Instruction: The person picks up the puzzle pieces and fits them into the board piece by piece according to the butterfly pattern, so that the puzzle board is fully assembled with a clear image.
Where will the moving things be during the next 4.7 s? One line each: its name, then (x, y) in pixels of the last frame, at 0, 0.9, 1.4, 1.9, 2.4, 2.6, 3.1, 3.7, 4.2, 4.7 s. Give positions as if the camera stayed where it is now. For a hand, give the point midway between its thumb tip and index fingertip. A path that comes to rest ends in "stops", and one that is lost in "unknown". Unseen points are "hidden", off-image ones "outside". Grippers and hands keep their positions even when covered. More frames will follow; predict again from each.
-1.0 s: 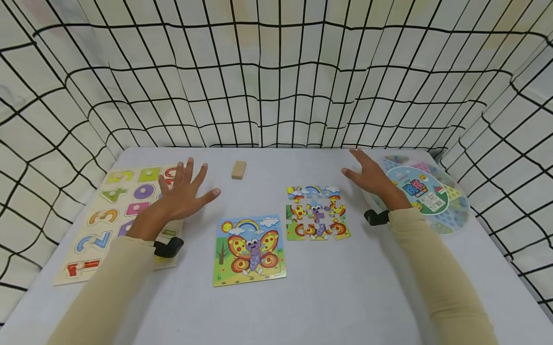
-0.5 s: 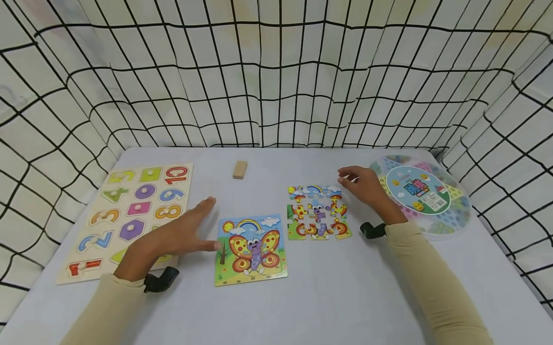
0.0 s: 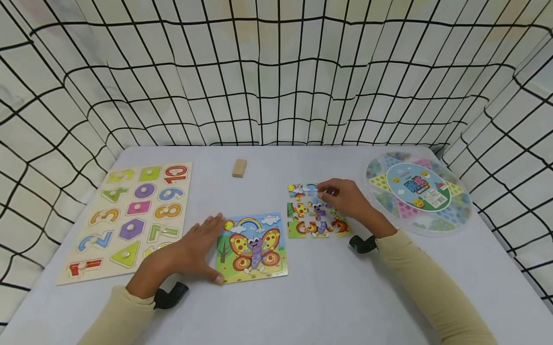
green grass corner puzzle piece: (298, 228) (298, 228) (298, 228) (296, 229) (295, 230) (295, 230) (296, 230) (295, 227) (286, 221) (259, 231)
right hand: (307, 191) (288, 216) (285, 221) (284, 225) (283, 225) (284, 225) (285, 223) (285, 217) (276, 212) (249, 220)

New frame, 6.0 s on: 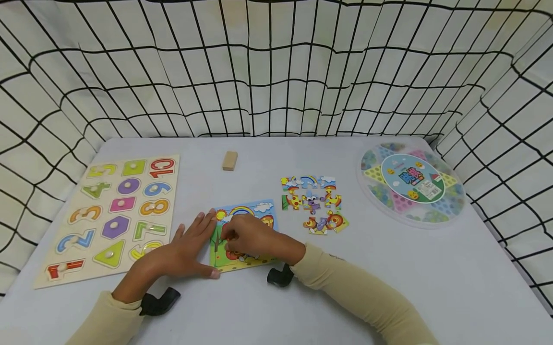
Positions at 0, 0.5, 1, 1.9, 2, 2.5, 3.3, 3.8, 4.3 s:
right hand: (214, 243) (214, 243) (215, 238) (270, 212) (275, 211) (289, 215) (305, 215) (306, 219) (303, 224)

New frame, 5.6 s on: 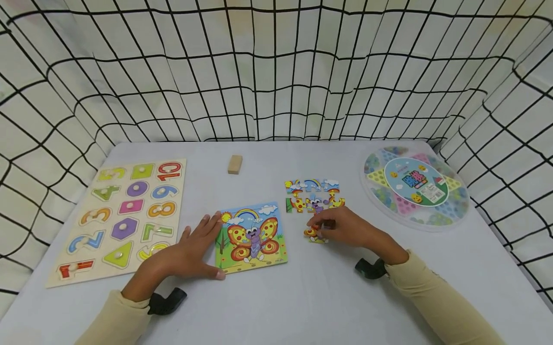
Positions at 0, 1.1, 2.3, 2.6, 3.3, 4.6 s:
butterfly lower body puzzle piece: (316, 233) (286, 236) (254, 253) stops
right hand: (303, 231) (273, 229) (240, 247) (236, 246) (233, 247) (241, 238)

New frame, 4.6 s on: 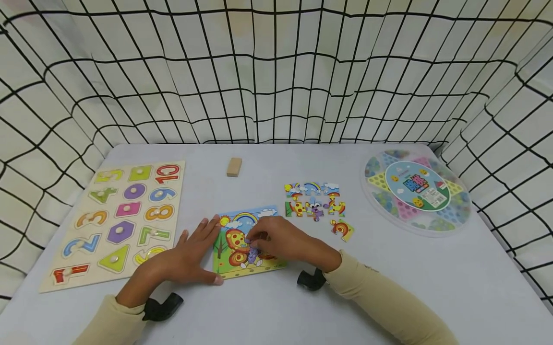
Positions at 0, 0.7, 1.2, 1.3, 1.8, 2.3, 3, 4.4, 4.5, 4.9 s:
orange wing corner puzzle piece: (342, 230) hidden hidden hidden (342, 230) (342, 230) (340, 230) (341, 236) (340, 236) (319, 230)
right hand: (240, 242) (281, 228) (309, 226) (313, 226) (330, 224) (332, 226) (327, 227) (327, 228) (325, 227) (307, 221)

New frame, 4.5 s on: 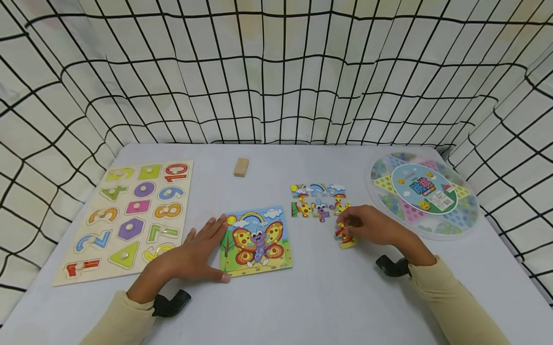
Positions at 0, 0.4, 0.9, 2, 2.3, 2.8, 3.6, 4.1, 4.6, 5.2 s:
orange wing corner puzzle piece: (346, 237) (325, 231) (302, 241) (276, 252) stops
right hand: (330, 227) (312, 221) (290, 230) (265, 243) (263, 243) (262, 243) (261, 248) (262, 251) (263, 240) (287, 212)

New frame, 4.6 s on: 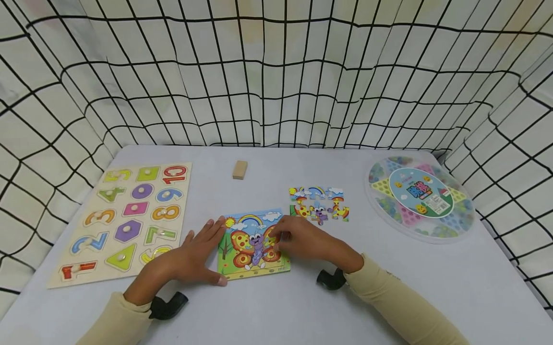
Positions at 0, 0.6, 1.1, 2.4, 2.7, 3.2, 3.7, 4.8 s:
tree and yellow wing puzzle piece: (300, 211) (300, 211) (301, 212) (301, 212) (300, 213) (288, 209) (270, 217) (241, 237)
right hand: (262, 242) (286, 215) (289, 214) (287, 209) (287, 209) (275, 203) (256, 211) (230, 228)

